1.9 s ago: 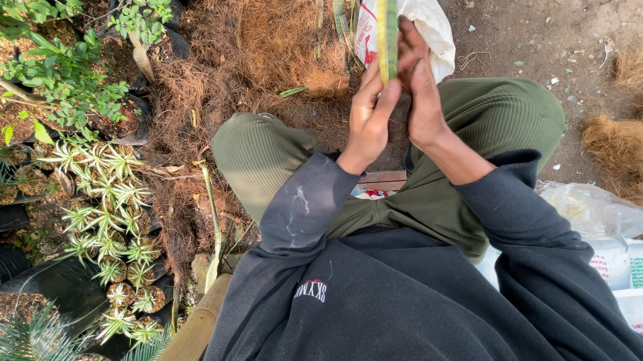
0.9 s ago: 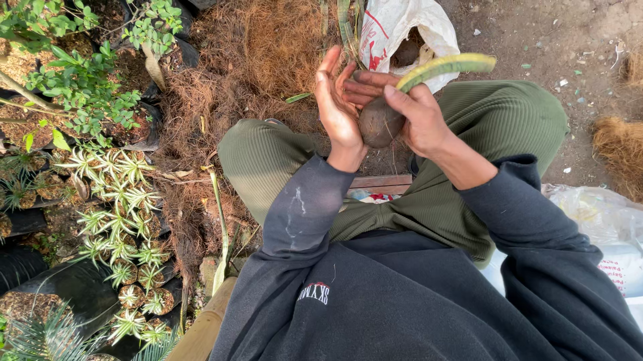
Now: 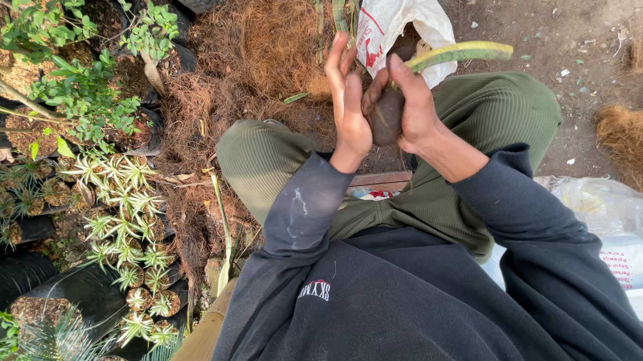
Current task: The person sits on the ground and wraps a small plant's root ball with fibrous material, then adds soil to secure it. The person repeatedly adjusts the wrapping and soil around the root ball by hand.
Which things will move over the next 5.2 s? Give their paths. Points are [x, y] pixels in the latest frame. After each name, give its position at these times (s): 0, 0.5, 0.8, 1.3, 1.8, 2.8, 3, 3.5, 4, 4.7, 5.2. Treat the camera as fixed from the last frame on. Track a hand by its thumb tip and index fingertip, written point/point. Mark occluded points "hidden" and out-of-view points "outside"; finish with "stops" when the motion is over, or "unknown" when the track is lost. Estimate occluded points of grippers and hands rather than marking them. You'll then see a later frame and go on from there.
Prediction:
snake plant with soil root ball: [387, 115] [386, 110] [360, 94] [365, 108] [369, 112] [370, 110] [368, 113] [371, 113] [369, 109] stops
left hand: [349, 80]/[339, 39] [389, 86]/[395, 83] [345, 61]/[360, 62] [350, 61]/[360, 83] [349, 57]/[370, 90] [358, 75]/[379, 74] [358, 65]/[366, 86] [366, 77]/[384, 69] [350, 63]/[376, 85] [353, 80]/[381, 85] [354, 79]/[382, 65]
right hand: [400, 60]/[377, 92] [441, 51]/[427, 37] [373, 103]/[387, 82] [355, 131]/[376, 116] [355, 140]/[374, 109] [358, 134]/[379, 118] [357, 143]/[387, 112] [361, 133]/[383, 120] [357, 128]/[387, 110] [378, 127]/[374, 117] [363, 125]/[379, 104]

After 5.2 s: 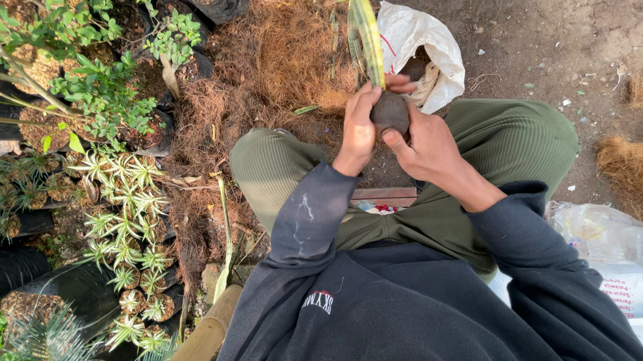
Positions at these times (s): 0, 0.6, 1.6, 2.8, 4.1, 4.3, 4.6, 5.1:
left hand: [374, 88]/[402, 77] [366, 77]/[384, 89] [377, 71]/[383, 100] [383, 82]/[406, 78] [384, 83]/[386, 97] [385, 83]/[383, 97] [372, 88]/[395, 69] [379, 88]/[405, 70]
right hand: [382, 133]/[396, 114] [378, 135]/[402, 119] [374, 138]/[395, 128] [378, 139]/[389, 116] [369, 141]/[408, 109] [370, 141]/[412, 113] [375, 148]/[410, 75] [376, 144]/[391, 91]

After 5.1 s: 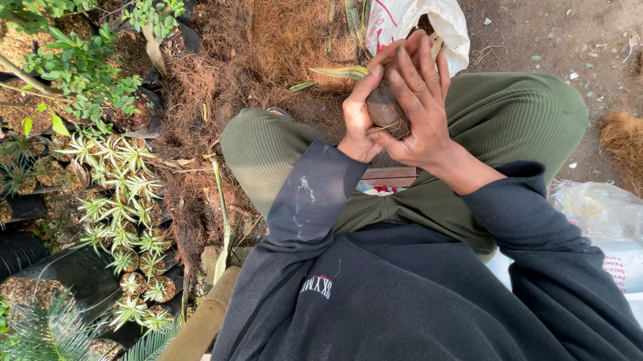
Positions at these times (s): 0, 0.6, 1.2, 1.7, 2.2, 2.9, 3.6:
snake plant with soil root ball: [386, 110] [386, 108] [391, 104] [396, 105] [402, 98] [398, 103] [395, 108]
left hand: [375, 70]/[402, 49] [378, 69]/[407, 43] [351, 56]/[378, 39] [357, 54]/[344, 40] [379, 61]/[375, 35] [356, 58]/[352, 32] [357, 65]/[347, 36]
right hand: [372, 131]/[387, 73] [367, 125]/[370, 87] [405, 76]/[383, 59] [389, 83]/[385, 78] [401, 70]/[388, 64] [398, 77]/[394, 66] [386, 89]/[382, 71]

